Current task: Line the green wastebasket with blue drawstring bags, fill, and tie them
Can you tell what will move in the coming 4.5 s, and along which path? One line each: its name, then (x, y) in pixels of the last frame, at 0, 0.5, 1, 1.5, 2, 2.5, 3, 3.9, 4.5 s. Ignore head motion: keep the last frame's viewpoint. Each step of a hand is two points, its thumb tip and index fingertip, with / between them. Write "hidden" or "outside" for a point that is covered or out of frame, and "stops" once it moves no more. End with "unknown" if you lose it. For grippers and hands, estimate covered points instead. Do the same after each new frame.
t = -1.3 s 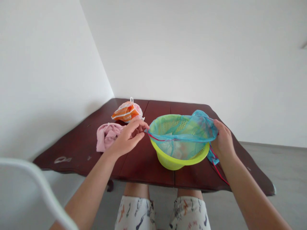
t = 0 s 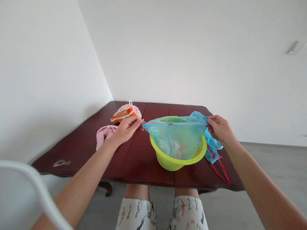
filled blue drawstring bag: (176, 137) (175, 137) (176, 136) (175, 133) (176, 133) (176, 130) (179, 132) (172, 140) (185, 155)
left hand: (145, 121)/(142, 125) (148, 113)/(145, 109) (137, 103)/(135, 103) (150, 109)/(144, 100) (153, 96)/(153, 97) (159, 84)/(159, 83) (148, 93)/(145, 91) (218, 154)/(225, 137) (192, 142)/(198, 125)
right hand: (203, 118)/(208, 121) (199, 115)/(202, 114) (212, 117)/(214, 114) (207, 120)/(210, 112) (205, 116)/(204, 109) (199, 118)/(205, 118) (227, 125)/(217, 127) (243, 137)/(235, 150) (240, 161)/(240, 161)

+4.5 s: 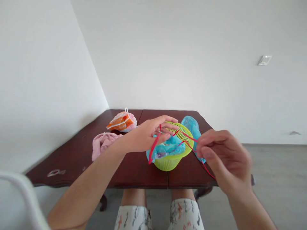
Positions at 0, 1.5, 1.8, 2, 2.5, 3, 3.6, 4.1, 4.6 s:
filled blue drawstring bag: (167, 148) (172, 164) (170, 166) (165, 159) (159, 159) (156, 147) (165, 158) (164, 138) (165, 141)
right hand: (201, 145)/(201, 146) (177, 160)/(181, 170) (180, 141)/(170, 123) (179, 137)/(185, 141) (186, 125)/(191, 130) (173, 149)/(180, 162) (169, 134)/(160, 129) (193, 115)/(192, 121) (187, 122)/(184, 128)

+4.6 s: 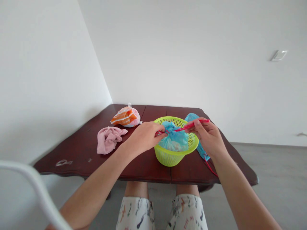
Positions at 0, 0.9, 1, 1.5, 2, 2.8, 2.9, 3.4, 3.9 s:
filled blue drawstring bag: (173, 137) (171, 125) (171, 112) (167, 96) (169, 108) hidden hidden hidden hidden
spare blue drawstring bag: (200, 146) (200, 146) (200, 146) (200, 146) (195, 127) (191, 91) (176, 96) (168, 111) (182, 133)
green plastic wastebasket: (173, 144) (173, 144) (169, 144) (171, 136) (172, 138) (184, 148) stops
left hand: (167, 135)/(164, 135) (164, 138)/(163, 121) (162, 144)/(160, 125) (157, 150)/(159, 142) (156, 150)/(158, 143) (191, 110)/(180, 94) (183, 93)/(176, 93) (134, 92)/(144, 102) (199, 125)/(182, 119)
right hand: (195, 119)/(190, 125) (177, 103)/(178, 104) (181, 78)/(181, 78) (170, 88)/(170, 87) (192, 134)/(194, 131) (188, 60)/(193, 69) (173, 91)/(174, 83) (202, 83)/(195, 88) (195, 85)/(201, 99)

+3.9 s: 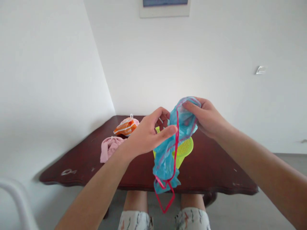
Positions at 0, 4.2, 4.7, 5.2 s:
spare blue drawstring bag: (175, 137) (164, 130) (165, 131) (172, 140)
left hand: (181, 128)/(172, 125) (152, 123)/(154, 106) (151, 121)/(154, 106) (150, 131)/(146, 131)

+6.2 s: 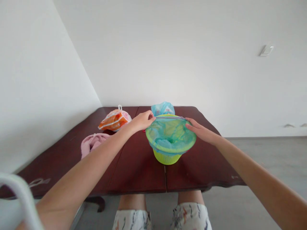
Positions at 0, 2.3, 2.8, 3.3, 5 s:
orange and white plastic bag: (116, 120) (116, 120) (119, 121) (123, 122) (174, 137)

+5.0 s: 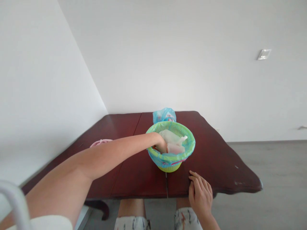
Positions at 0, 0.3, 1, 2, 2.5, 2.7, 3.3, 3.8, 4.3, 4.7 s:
spare blue drawstring bag: (171, 143) (171, 143) (171, 143) (172, 146) (174, 142) (173, 141) (168, 143) (166, 146) (165, 144) (163, 143)
orange and white plastic bag: (172, 142) (173, 142) (173, 145) (149, 146) stops
left hand: (172, 161)/(173, 155) (166, 149)/(169, 144) (173, 154)/(171, 148) (147, 133)/(148, 144) (149, 138)/(148, 141) (149, 135)/(146, 139) (145, 136)/(145, 138) (146, 148)/(144, 149) (142, 142)/(140, 147) (138, 141)/(134, 146)
right hand: (192, 183)/(188, 178) (193, 184)/(189, 178) (193, 183)/(189, 178) (190, 151)/(192, 158) (203, 143)/(206, 150) (198, 137)/(203, 146) (194, 144)/(194, 147) (182, 157)/(185, 170) (181, 157)/(182, 170) (181, 155)/(179, 164)

